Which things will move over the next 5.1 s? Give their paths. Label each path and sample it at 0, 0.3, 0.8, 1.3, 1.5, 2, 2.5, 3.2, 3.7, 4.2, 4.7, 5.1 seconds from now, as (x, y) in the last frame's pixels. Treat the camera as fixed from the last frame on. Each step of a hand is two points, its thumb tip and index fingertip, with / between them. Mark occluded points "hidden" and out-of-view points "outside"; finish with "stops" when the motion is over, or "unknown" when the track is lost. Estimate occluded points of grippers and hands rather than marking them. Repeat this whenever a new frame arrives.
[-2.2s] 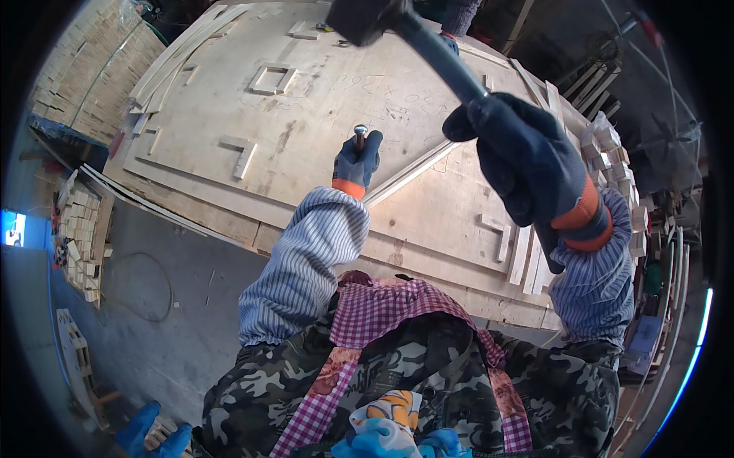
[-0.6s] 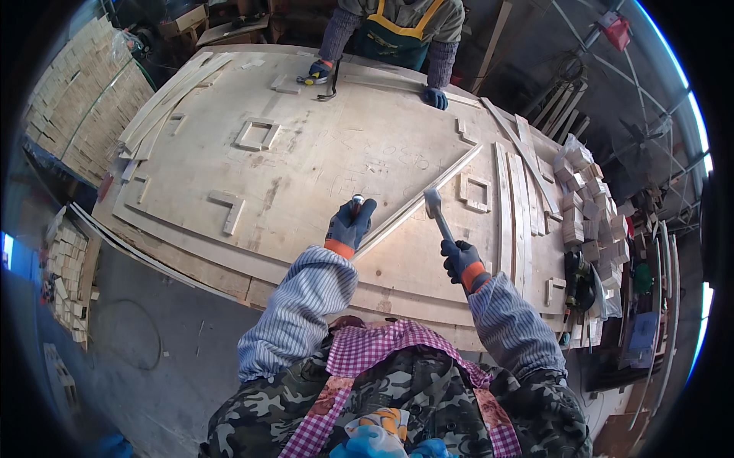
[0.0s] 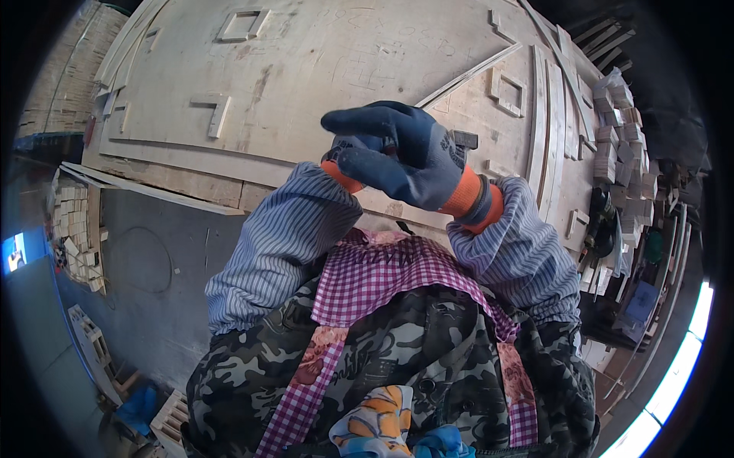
red metal pry bar: (388, 145) (383, 169) (439, 219) (437, 219) (433, 223) (426, 238) (453, 206) (444, 230) (454, 217) (448, 234) (424, 250) (453, 224)
long wooden strips fastened together: (461, 80) (461, 80) (461, 80) (499, 83) (502, 84) (446, 48) (295, 60) (363, 74) (395, 67) (401, 59) (401, 79) (426, 88)
left hand: (391, 148)/(384, 139) (335, 129)/(326, 127) (372, 147)/(364, 148) (390, 178)/(373, 169) (401, 172)/(382, 163) (371, 184)/(357, 175) (384, 144)/(374, 135) (346, 151)/(346, 124) (343, 144)/(337, 132) (349, 157)/(342, 145) (344, 157)/(336, 143) (352, 146)/(342, 135)
right hand: (371, 153)/(366, 127) (411, 165)/(393, 162) (467, 247)/(463, 247) (461, 244)/(455, 250) (459, 252)/(456, 255) (452, 265)/(457, 259) (492, 255)/(496, 238) (469, 276)/(471, 262) (483, 254)/(478, 243) (476, 282)/(474, 264) (438, 315)/(449, 285) (475, 274)/(474, 253)

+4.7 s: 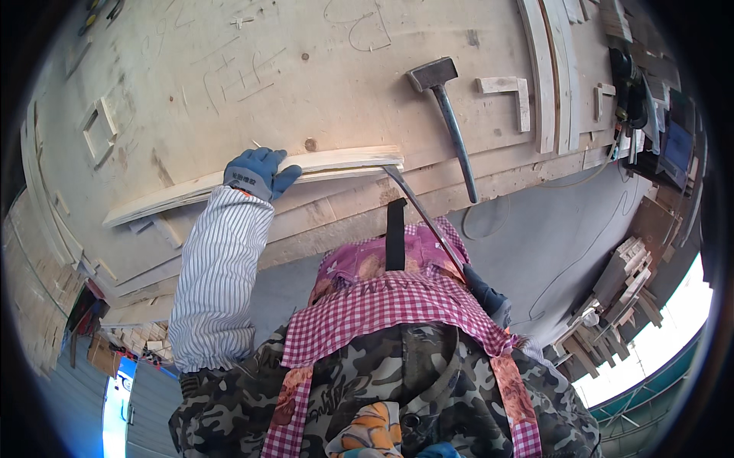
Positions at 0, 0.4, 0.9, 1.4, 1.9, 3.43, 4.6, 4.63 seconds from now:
red metal pry bar: (434, 227) (453, 214) (481, 211) (467, 207) (444, 220) (425, 172) (469, 195) (469, 193)
long wooden strips fastened together: (250, 177) (249, 168) (250, 160) (255, 159) (260, 164) (264, 161) (247, 158) (247, 158)
left hand: (294, 169)/(277, 152) (293, 151)/(277, 138) (296, 139)/(284, 130) (306, 144)/(290, 133) (311, 151)/(295, 138) (301, 126)/(286, 127) (296, 151)/(285, 140) (296, 150)/(285, 140)
right hand: (467, 295)/(470, 266) (493, 269)/(487, 243) (527, 249)/(515, 231) (509, 256)/(502, 232) (463, 289)/(467, 268) (446, 242)/(452, 217) (510, 250)/(505, 229) (511, 248)/(506, 227)

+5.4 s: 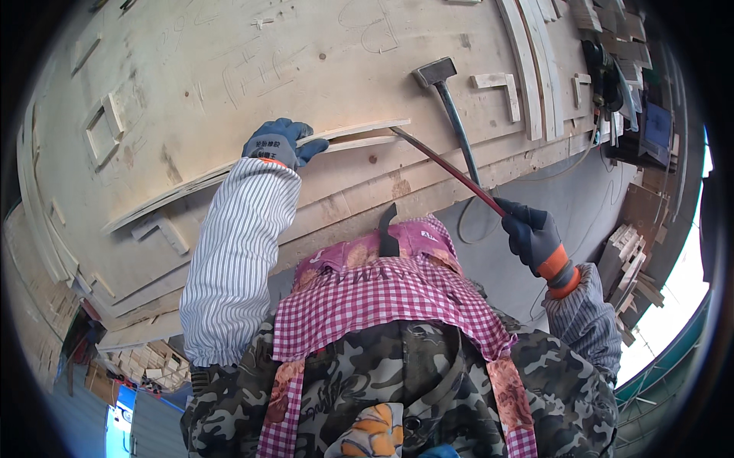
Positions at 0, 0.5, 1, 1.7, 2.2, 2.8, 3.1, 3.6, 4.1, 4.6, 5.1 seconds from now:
red metal pry bar: (459, 175) (439, 183) (455, 161) (366, 153) (353, 182) (328, 159) (284, 163) (287, 193) (279, 168) (247, 177) (260, 208)
long wooden strips fastened together: (255, 159) (262, 157) (241, 165) (246, 162) (244, 163) (239, 161) (232, 163) (231, 167) (229, 162) (222, 165) (232, 163)
left hand: (319, 144)/(302, 132) (325, 136)/(310, 129) (221, 150)/(194, 136) (221, 170)/(184, 156) (221, 161)/(189, 157) (171, 177)/(146, 170) (188, 178)/(159, 170) (193, 180)/(161, 171) (194, 171)/(164, 167) (192, 172)/(165, 167) (195, 167)/(168, 163)
right hand: (507, 219)/(498, 201) (470, 242)/(467, 223) (506, 203)/(498, 187) (428, 162)/(413, 153) (409, 225)/(399, 208) (406, 166)/(393, 154) (337, 160)/(331, 154) (343, 217)/(335, 206) (344, 172)/(336, 160) (297, 175)/(296, 166) (306, 247)/(301, 228)

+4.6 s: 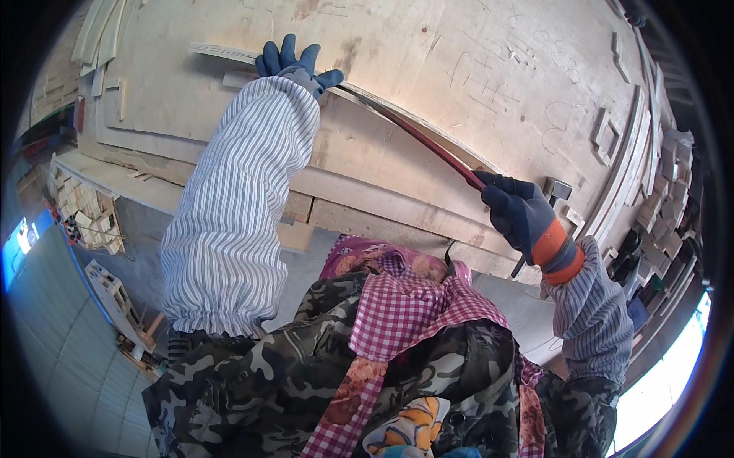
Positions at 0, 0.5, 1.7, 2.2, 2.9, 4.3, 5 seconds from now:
red metal pry bar: (431, 144) (408, 174) (429, 173) (429, 179) (482, 212) (514, 243) (533, 235)
long wooden strips fastened together: (365, 100) (377, 107) (384, 101) (385, 109) (431, 82) (382, 107) (387, 113)
left hand: (335, 79)/(309, 48) (344, 78)/(318, 48) (336, 73)/(315, 47) (323, 96)/(300, 59) (387, 90)/(384, 30) (363, 83)/(367, 85) (364, 90)/(370, 92)
right hand: (489, 188)/(475, 176) (435, 239)/(427, 218) (454, 228)/(447, 209) (451, 213)/(443, 198) (483, 267)/(483, 248) (521, 294)/(519, 277) (550, 278)/(545, 265)

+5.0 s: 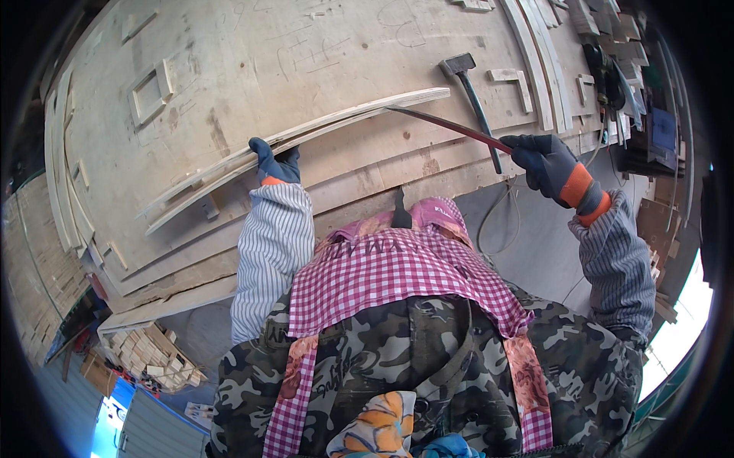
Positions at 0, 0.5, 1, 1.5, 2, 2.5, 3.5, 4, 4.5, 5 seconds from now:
red metal pry bar: (463, 129) (456, 98) (455, 85) (467, 111) (442, 165) (455, 78) (456, 152) (449, 159) (492, 100) (494, 112)
left hand: (251, 140)/(267, 135) (266, 125)/(283, 145) (304, 124)/(292, 118) (308, 127)/(297, 126) (308, 125)/(296, 124) (309, 127)/(296, 126) (312, 126)/(299, 126) (345, 124)/(337, 110) (341, 117)/(334, 109) (343, 117)/(336, 109)
right hand: (515, 153)/(505, 146) (495, 98)/(500, 104) (500, 79)/(509, 87) (515, 117)/(516, 123) (469, 220)/(469, 208) (498, 56)/(494, 51) (508, 203)/(494, 180) (499, 213)/(489, 189) (543, 102)/(541, 97) (545, 121)/(537, 117)

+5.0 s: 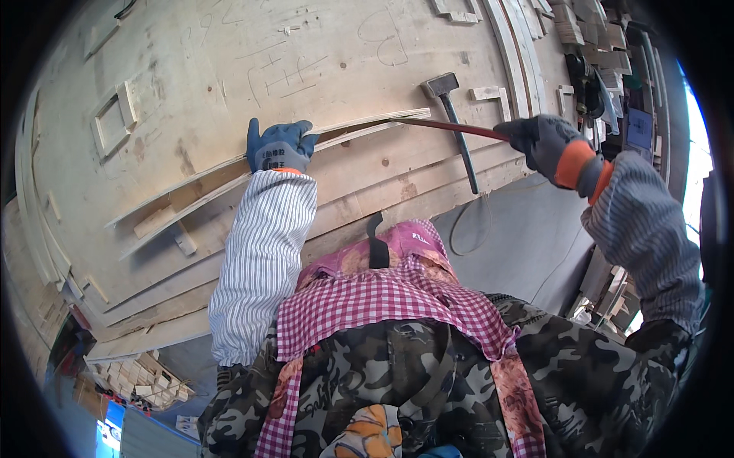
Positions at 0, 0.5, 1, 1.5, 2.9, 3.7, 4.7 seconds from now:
red metal pry bar: (463, 128) (452, 155) (483, 116) (477, 114) (481, 132) (469, 159) (466, 177)
left hand: (310, 135)/(303, 125) (310, 129)/(302, 120) (310, 130)/(303, 122) (311, 132)/(303, 122) (308, 131)/(299, 120) (308, 133)/(300, 124) (312, 154)/(309, 136)
right hand: (515, 137)/(507, 132) (504, 194)/(492, 173) (533, 120)/(531, 115) (527, 114)/(522, 108) (524, 145)/(515, 138) (513, 202)/(504, 185) (501, 229)/(495, 210)

